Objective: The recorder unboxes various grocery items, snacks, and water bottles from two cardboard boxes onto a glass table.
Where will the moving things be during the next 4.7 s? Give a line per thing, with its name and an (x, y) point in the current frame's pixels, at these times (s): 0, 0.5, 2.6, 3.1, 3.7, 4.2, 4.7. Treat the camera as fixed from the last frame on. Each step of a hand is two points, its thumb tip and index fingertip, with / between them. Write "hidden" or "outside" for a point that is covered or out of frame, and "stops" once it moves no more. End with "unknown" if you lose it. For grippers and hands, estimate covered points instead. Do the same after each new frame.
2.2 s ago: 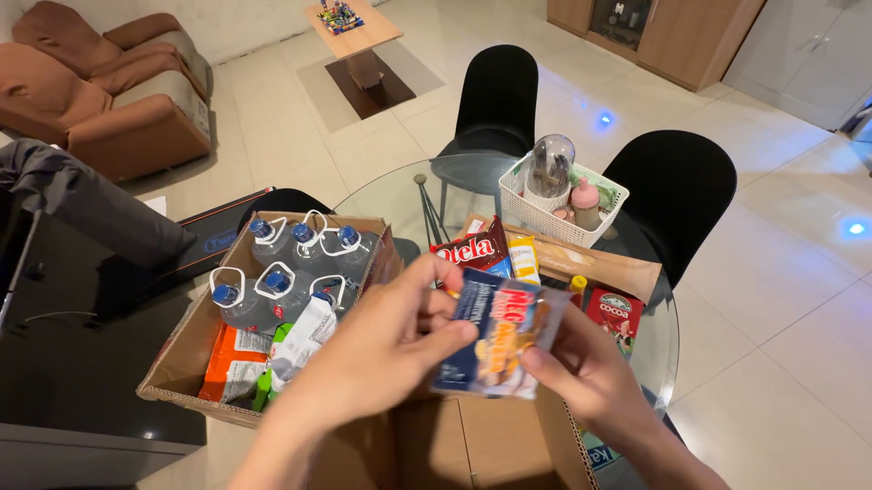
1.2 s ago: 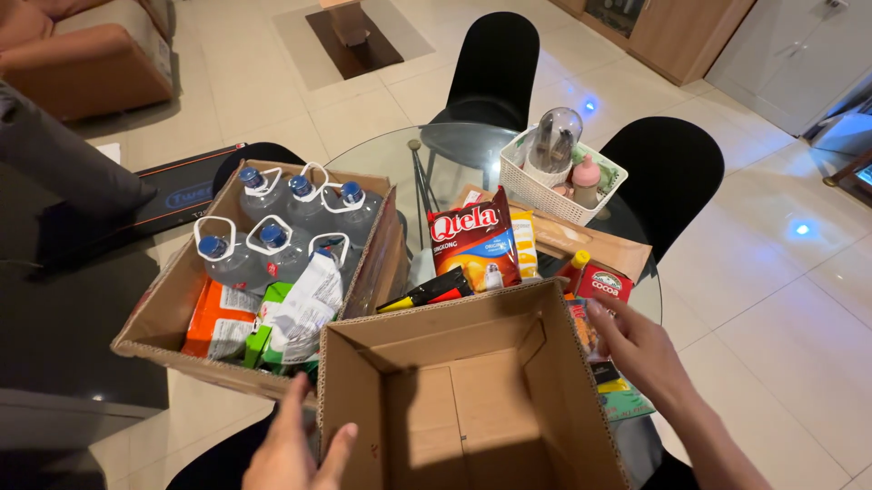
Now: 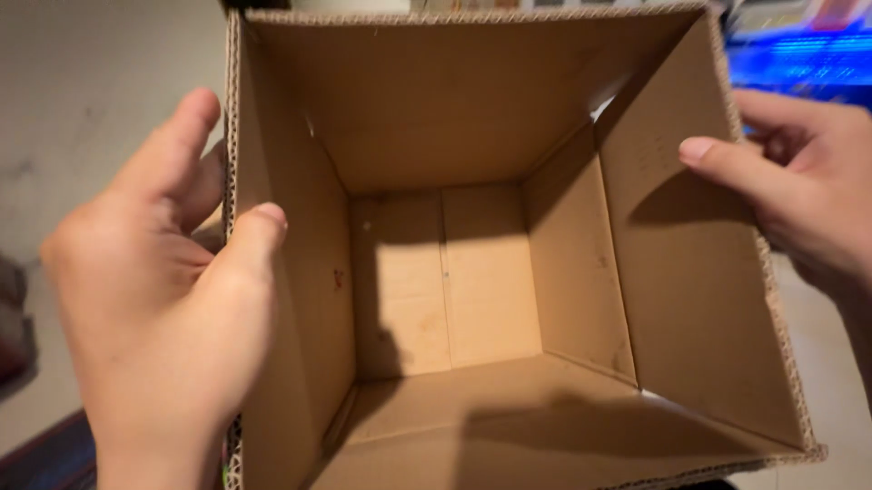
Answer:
plain brown cardboard box: (490, 252) outside (699, 377) stops
white and green Sukro Oven bag: outside outside outside outside outside outside (423, 440)
left hand: (256, 212)/(188, 98) outside unknown
right hand: (693, 152)/(664, 117) outside unknown

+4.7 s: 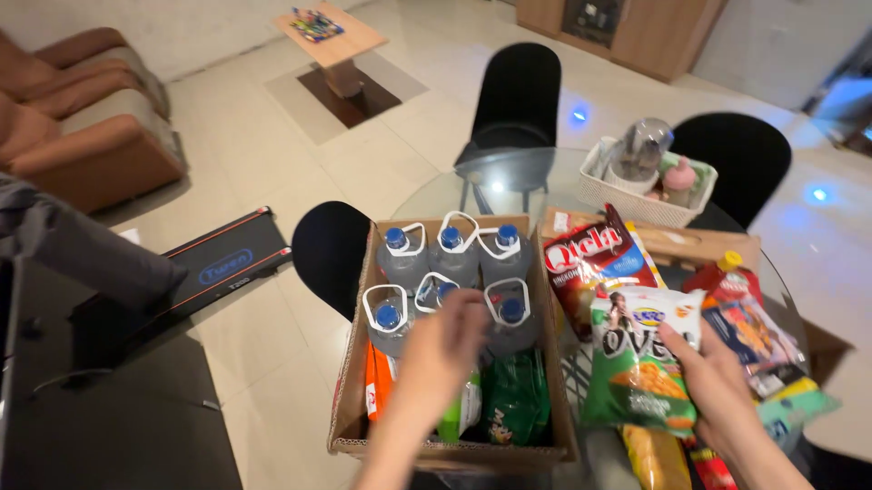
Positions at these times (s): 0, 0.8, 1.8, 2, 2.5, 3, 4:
white and green Sukro Oven bag: (643, 357) (571, 420) stops
dark green Maxicorn bag: (515, 397) (515, 381) (620, 300) (676, 293) (602, 350) (640, 372) (640, 372)
light green Tos Tos chip bag: (461, 406) (461, 406) (461, 406) (461, 406) (455, 382) (450, 376) (680, 263)
left hand: (487, 315)/(486, 301) (518, 433)/(499, 416) (619, 203)/(623, 258) (535, 290)/(525, 310) (479, 386)/(445, 375) (443, 391)/(430, 405) (478, 369)/(464, 375)
right hand: (659, 333)/(655, 314) (585, 340)/(584, 317) (569, 368)/(632, 308) (644, 362)/(725, 305) (572, 412)/(608, 343) (514, 345)/(492, 333) (688, 328)/(668, 301)

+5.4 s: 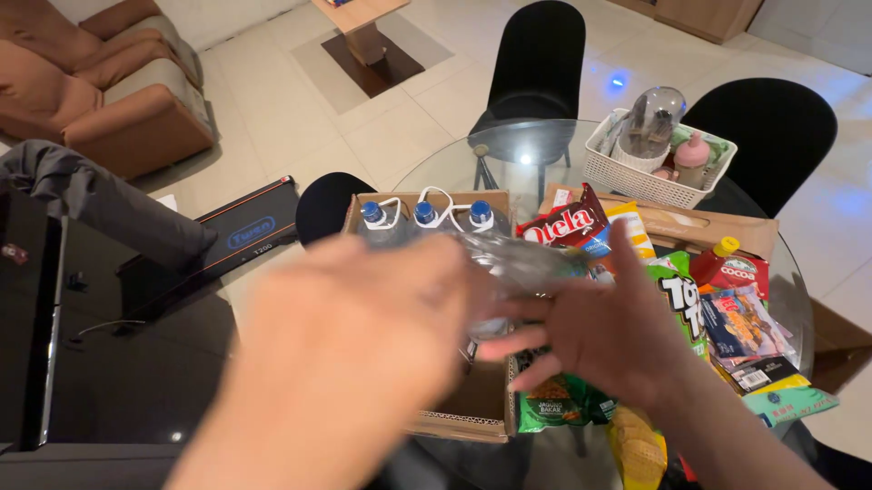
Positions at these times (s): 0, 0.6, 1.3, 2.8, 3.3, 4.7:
printed cardboard box: (436, 327) (436, 327) (436, 327) (436, 327) (436, 327) (404, 326)
black and gold Big Thunder pack: (511, 272) (612, 301) (553, 277) stops
orange Tos Tos chip bag: hidden (359, 370) (351, 387) (587, 268) (606, 259) (606, 259)
small dark brown snack packet: hidden (443, 352) hidden hidden (408, 329) hidden
left hand: (445, 322)/(452, 296) (340, 381)/(342, 358) (311, 380)/(321, 379) unknown
right hand: (620, 222)/(496, 285) (637, 310)/(626, 301) (540, 340)/(550, 285) (617, 275)/(656, 239) (562, 336)/(553, 329) (548, 439)/(536, 413)

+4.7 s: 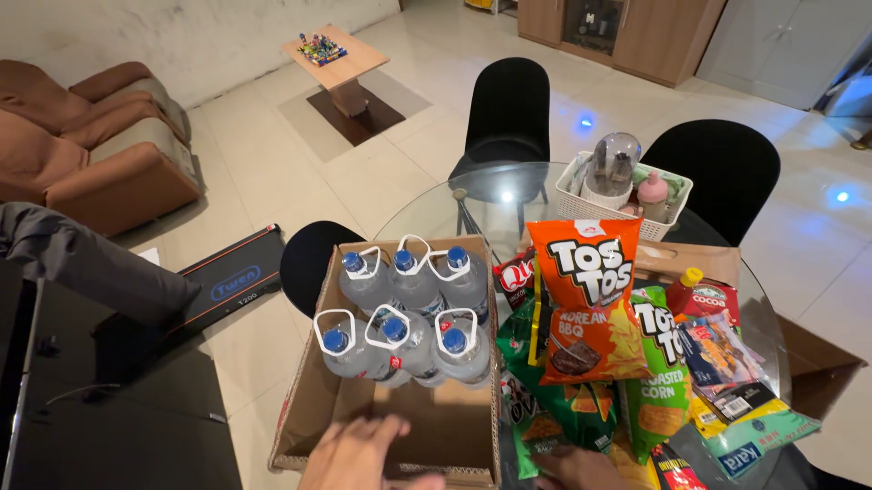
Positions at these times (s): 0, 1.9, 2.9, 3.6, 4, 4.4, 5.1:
printed cardboard box: (395, 365) (359, 277) (416, 241) (343, 201) stops
water bottle with blue cap: (461, 351) (389, 285) hidden (324, 173) (386, 356) (456, 320) (449, 276)
water bottle with blue cap: (403, 346) (403, 346) hidden (348, 224) (358, 241) (358, 248) (297, 199)
left hand: (426, 469)/(398, 426) (295, 297)/(299, 288) (367, 202)/(366, 201) (361, 244)/(409, 180) (333, 249)/(393, 215) (361, 238)/(371, 227) (349, 199)/(359, 186)
right hand: (545, 479)/(532, 452) (383, 275)/(384, 266) (421, 268)/(429, 262) outside (434, 284)/(461, 270) (475, 287)/(492, 281) (446, 248)/(474, 235)

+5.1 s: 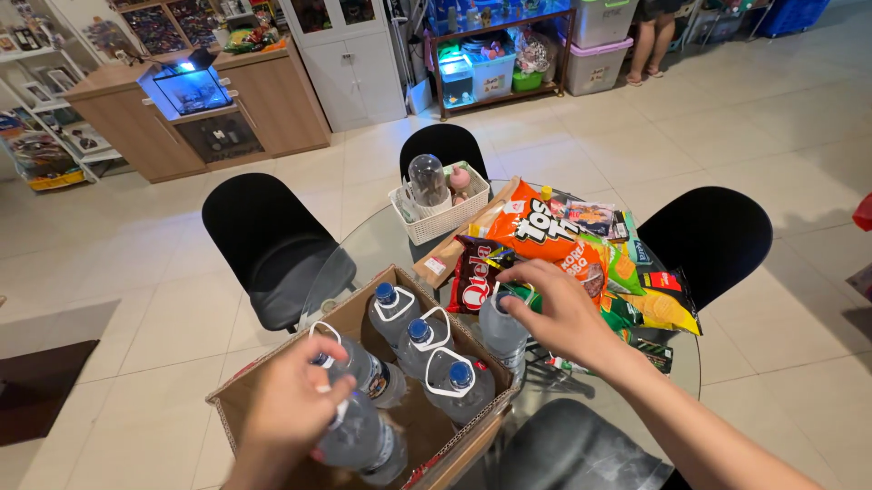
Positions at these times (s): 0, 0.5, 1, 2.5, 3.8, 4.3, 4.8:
water bottle with blue cap: (503, 331) (500, 321) (497, 311) stops
water bottle with blue cap: (357, 433) (535, 384) (575, 362) (542, 353) stops
water bottle with blue cap: (462, 389) hidden hidden (439, 395) (615, 409) (602, 383) (611, 369)
water bottle with blue cap: (424, 350) (424, 350) (424, 350) (424, 350) (437, 362) (435, 363) (422, 365)
left hand: (355, 387)/(345, 367) (613, 231)/(589, 101) (596, 309)/(591, 269) (427, 385)/(425, 383) (441, 360)/(435, 351) (431, 334)/(418, 356) (442, 280)/(402, 335)
right hand: (505, 306)/(504, 279) (511, 483)/(520, 332) (544, 404)/(563, 350) (433, 367)/(421, 356) (651, 372)/(645, 347) (628, 345)/(625, 332) (659, 344)/(657, 328)

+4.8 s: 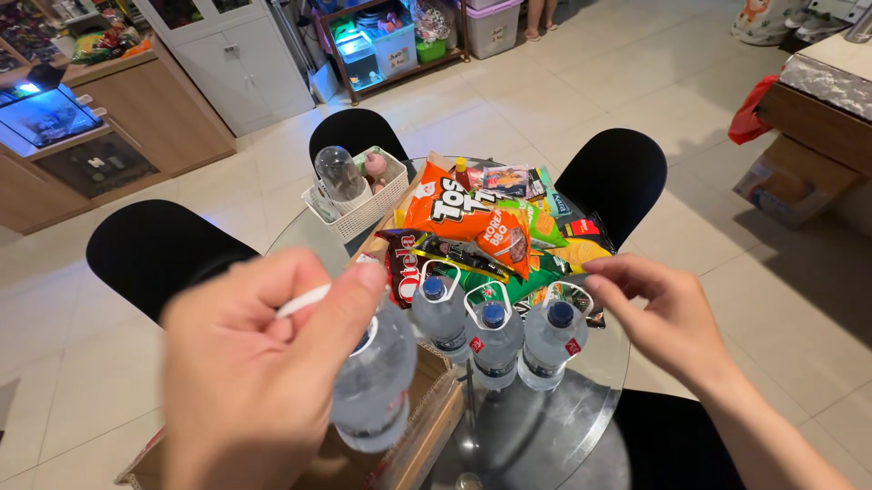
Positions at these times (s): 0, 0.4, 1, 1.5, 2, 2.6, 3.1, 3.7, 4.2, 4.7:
printed cardboard box: (388, 429) (388, 429) (388, 429) (388, 429) (388, 429) (388, 429) (388, 429) (388, 429) (388, 429) (276, 431)
water bottle with blue cap: (371, 374) (441, 352) (551, 398) (527, 393) (529, 359) stops
water bottle with blue cap: (291, 398) (291, 398) (291, 398) (291, 398) (291, 398) (258, 400) (177, 480) (463, 412) (453, 430) (405, 465)
left hand: (369, 280)/(340, 350) (462, 229)/(386, 332) (598, 348)/(552, 367) (556, 364)/(532, 371) (321, 301)/(302, 264) (302, 369)/(271, 376) (257, 320)/(210, 348) (533, 353)/(490, 340) (465, 398)/(444, 362) (235, 391)/(226, 377)
right hand: (592, 286)/(587, 272) (531, 488)/(522, 357) (516, 472)/(523, 416) (513, 433)/(524, 399) (515, 433)/(517, 432) (322, 306)/(312, 269) outside/(301, 400) (469, 438)/(489, 386) (472, 457)/(496, 437) (328, 416)/(308, 400)

